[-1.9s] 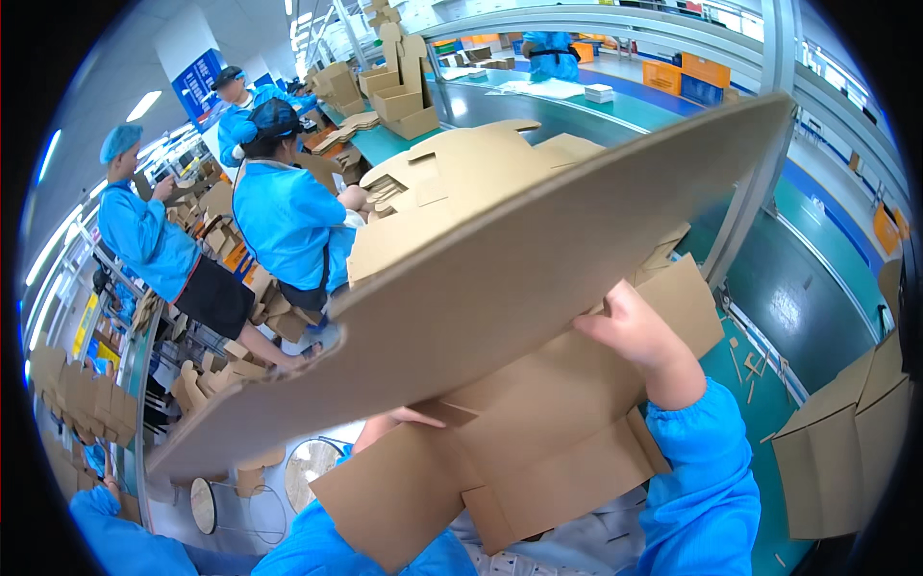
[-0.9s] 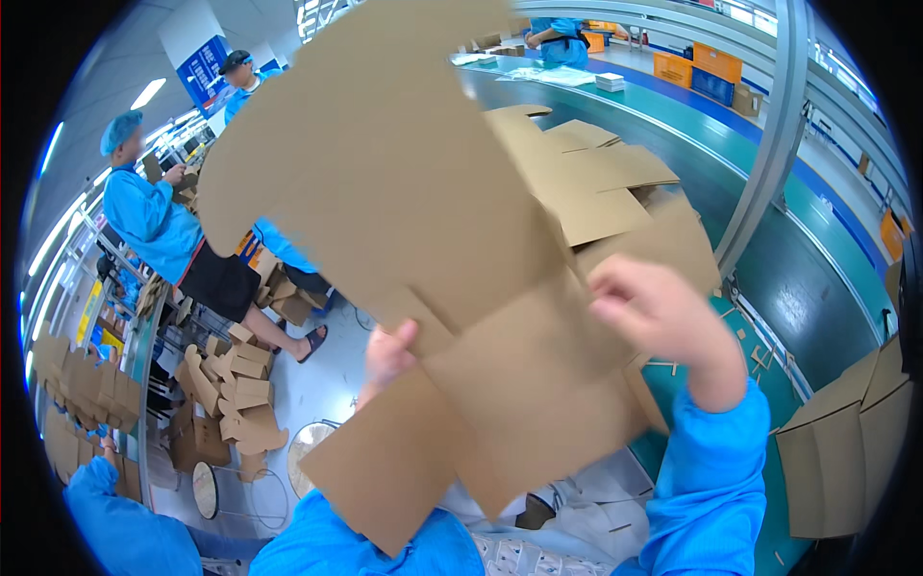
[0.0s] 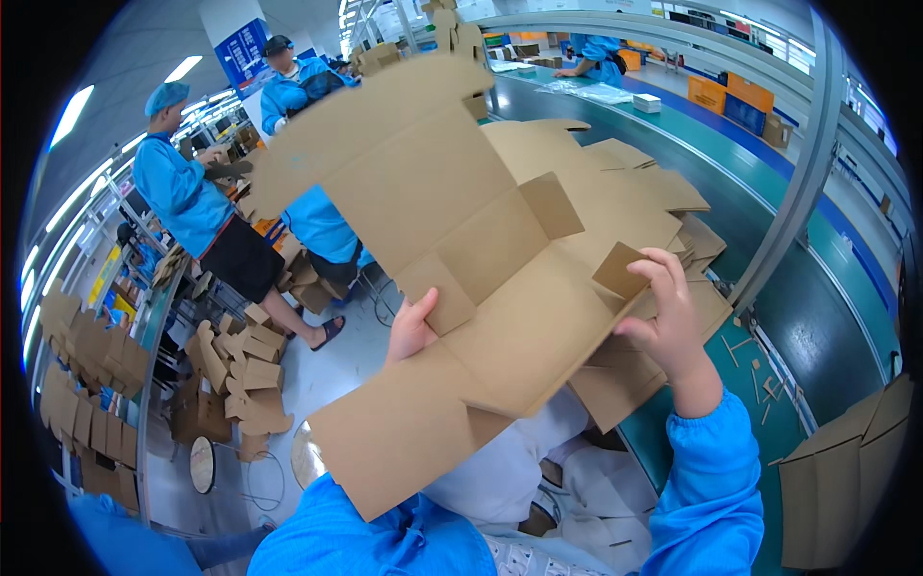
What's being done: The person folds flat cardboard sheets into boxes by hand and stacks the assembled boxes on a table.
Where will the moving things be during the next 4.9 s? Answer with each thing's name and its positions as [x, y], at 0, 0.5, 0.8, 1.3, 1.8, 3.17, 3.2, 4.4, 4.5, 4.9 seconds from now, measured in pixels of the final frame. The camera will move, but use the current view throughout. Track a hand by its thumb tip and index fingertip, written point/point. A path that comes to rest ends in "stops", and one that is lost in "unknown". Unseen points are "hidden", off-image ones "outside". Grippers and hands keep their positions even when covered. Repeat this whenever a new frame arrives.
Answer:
brown cardboard box blank: [498, 281] [492, 288] [496, 285] [522, 323] [546, 378] [561, 313] [565, 317] [563, 339] [562, 341] [554, 336]
left hand: [424, 288]/[437, 269] [423, 344]/[445, 303] [409, 349]/[444, 303] [430, 362]/[488, 327] [494, 372]/[547, 377] [472, 384]/[477, 296] [474, 383]/[484, 292] [473, 430]/[496, 391] [459, 411]/[483, 392] [471, 410]/[492, 404]
right hand: [605, 341]/[637, 261] [606, 315]/[623, 255] [624, 322]/[674, 237] [664, 391]/[668, 281] [718, 456]/[685, 405] [635, 453]/[659, 407] [630, 453]/[654, 410] [626, 462]/[644, 435] [622, 466]/[642, 440] [642, 436]/[662, 366]

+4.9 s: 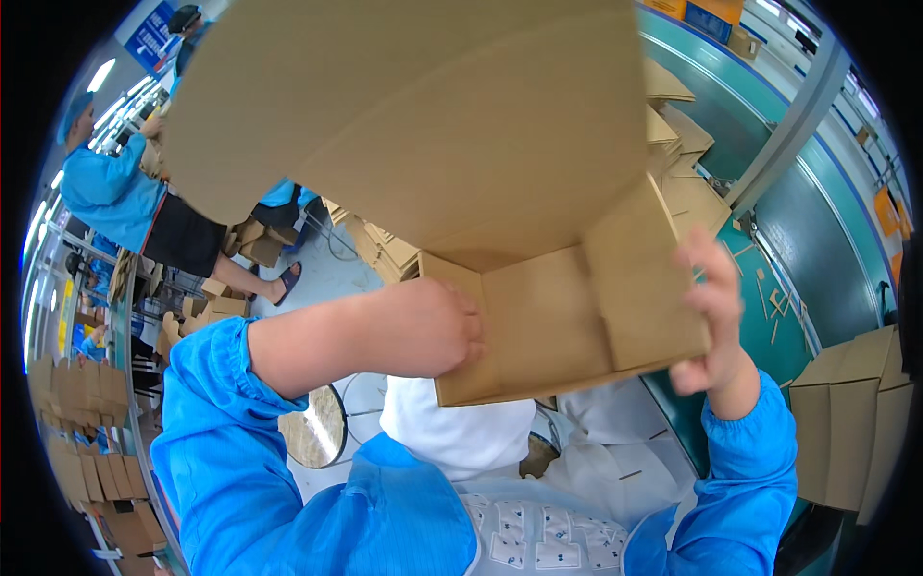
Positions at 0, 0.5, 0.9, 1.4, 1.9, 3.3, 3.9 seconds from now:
brown cardboard box blank: [534, 252] [639, 215] [581, 206] [577, 206] [581, 223] [697, 225] [710, 238]
left hand: [444, 356]/[467, 343] [620, 401]/[659, 384] [578, 413]/[600, 403] [438, 275]/[459, 268] [485, 368]/[414, 302] [553, 304]/[572, 247] [586, 328]/[655, 331]
right hand: [658, 373]/[680, 287] [614, 364]/[732, 246] [594, 377]/[605, 292] [693, 290]/[715, 296] [629, 335]/[616, 325] [644, 391]/[648, 346] [597, 385]/[588, 331]

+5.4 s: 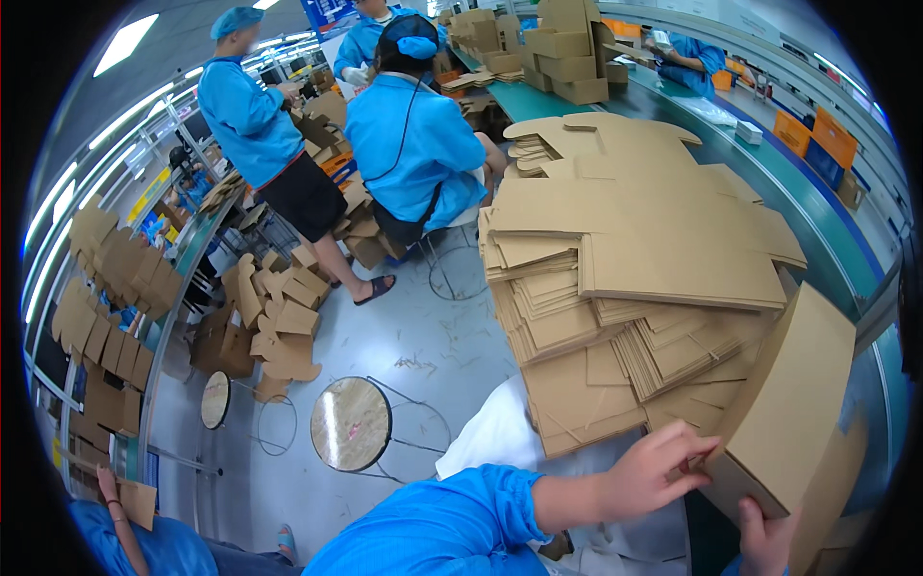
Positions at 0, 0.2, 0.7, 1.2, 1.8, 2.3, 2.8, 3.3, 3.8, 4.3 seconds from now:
brown cardboard box blank: [786, 410] [789, 407] [800, 418] [774, 424] [809, 478] hidden hidden hidden hidden hidden
left hand: [699, 490]/[717, 435] [698, 478]/[710, 448] outside/[685, 558] [665, 400]/[669, 353] outside/[672, 497] [639, 553]/[640, 544] [629, 516]/[606, 472] [640, 502]/[635, 455] [642, 450]/[625, 386] [547, 369]/[502, 307]
right hand: [745, 502]/[768, 461] [737, 504]/[762, 464] [821, 487]/[824, 435] [703, 561]/[727, 477] outside/[760, 546] unknown

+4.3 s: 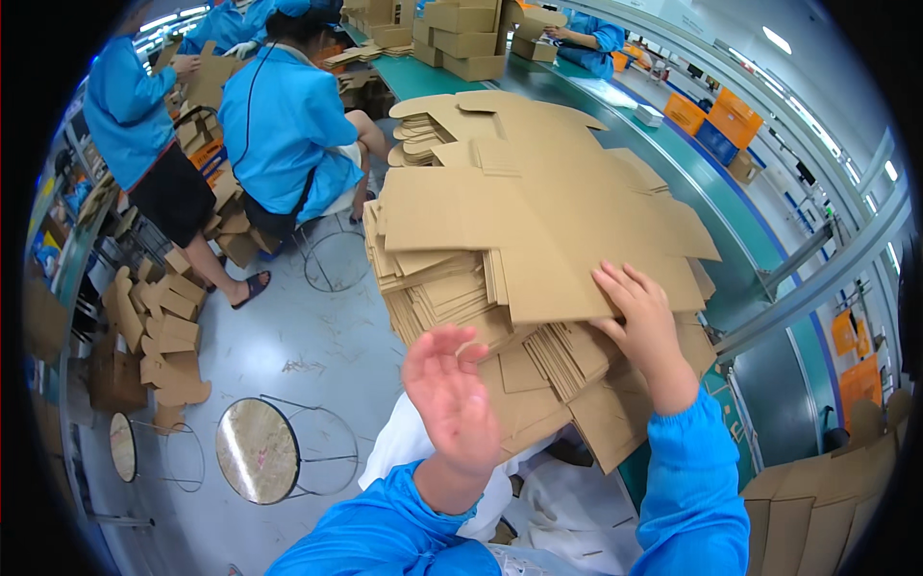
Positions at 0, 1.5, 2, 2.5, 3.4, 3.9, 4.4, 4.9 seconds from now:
brown cardboard box blank: [548, 209] [502, 297] [536, 287] [500, 334] [524, 330] [513, 305] [506, 319] [502, 308]
left hand: [481, 396]/[419, 332] [412, 391]/[433, 364] [479, 487]/[477, 398] [421, 432]/[441, 395] [390, 402]/[394, 370] [371, 389]/[384, 358] [414, 441]/[400, 395] [444, 459]/[455, 406]
right hand: [599, 321]/[601, 273] [527, 447]/[537, 409] [557, 444]/[566, 420] [535, 528]/[541, 507] [658, 441]/[690, 424] [616, 423]/[650, 372] [601, 456]/[584, 398] [618, 269]/[670, 212]

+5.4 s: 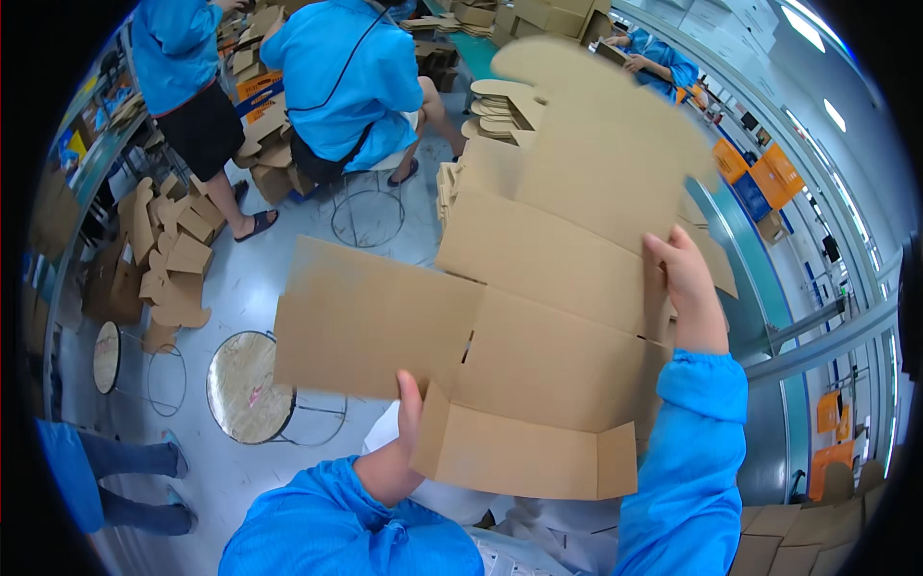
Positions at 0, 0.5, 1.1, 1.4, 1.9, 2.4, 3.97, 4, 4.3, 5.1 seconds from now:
brown cardboard box blank: [555, 302] [560, 290] [563, 279] [572, 284] [617, 266] [630, 280] [642, 317] [642, 319] [644, 323] [651, 329]
left hand: [399, 369]/[477, 363] [410, 311]/[426, 301] [410, 277]/[418, 255] [397, 294]/[403, 268] [403, 327]/[403, 331] [563, 236]/[563, 215] [606, 298]/[585, 246] [607, 298]/[585, 246] [599, 303]/[587, 252] [670, 306]/[689, 248]
right hand: [645, 237]/[646, 221] [706, 268]/[704, 236] [722, 301]/[722, 257] [690, 320]/[690, 307] [712, 328]/[707, 321] [727, 317]/[735, 304] [688, 377]/[694, 359] [687, 376]/[694, 359] [691, 376]/[717, 352] [707, 378]/[739, 352]

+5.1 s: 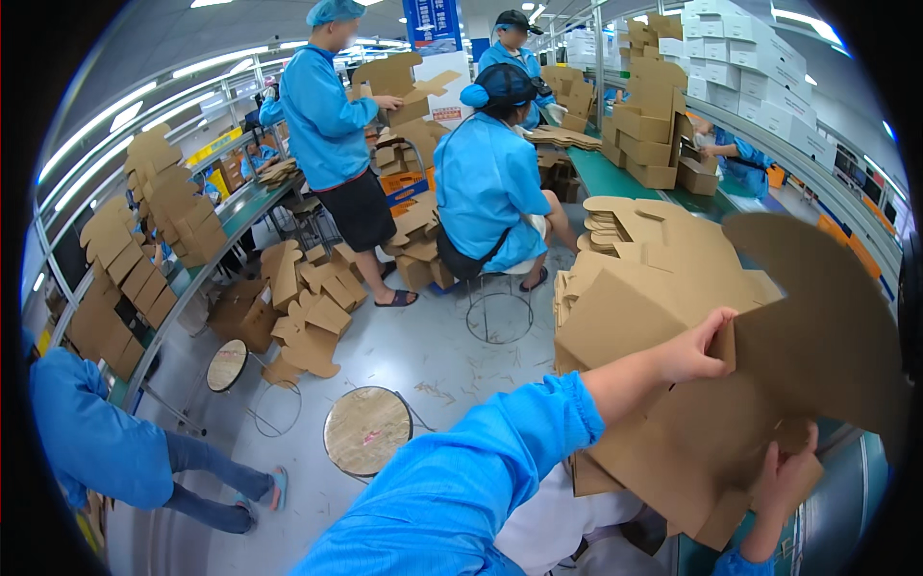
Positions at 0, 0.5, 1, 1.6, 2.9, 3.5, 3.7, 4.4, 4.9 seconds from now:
brown cardboard box blank: [721, 403] [726, 396] [731, 402] [730, 401] [736, 394] [738, 390] [751, 393] [731, 378] [732, 384]
left hand: [727, 373]/[745, 323] [735, 350]/[725, 345] [730, 341]/[722, 342] [730, 347]/[725, 345] [721, 311]/[726, 317] [733, 315]/[739, 320] [737, 327]/[746, 324] [689, 317]/[708, 311] [685, 318]/[708, 316]
right hand: [777, 452]/[808, 423] [776, 481]/[803, 454] [681, 557]/[756, 497] [691, 546]/[746, 496] [726, 517]/[756, 490] [735, 508]/[740, 494] [742, 505]/[747, 499] [764, 495]/[807, 510] [771, 497]/[821, 483]

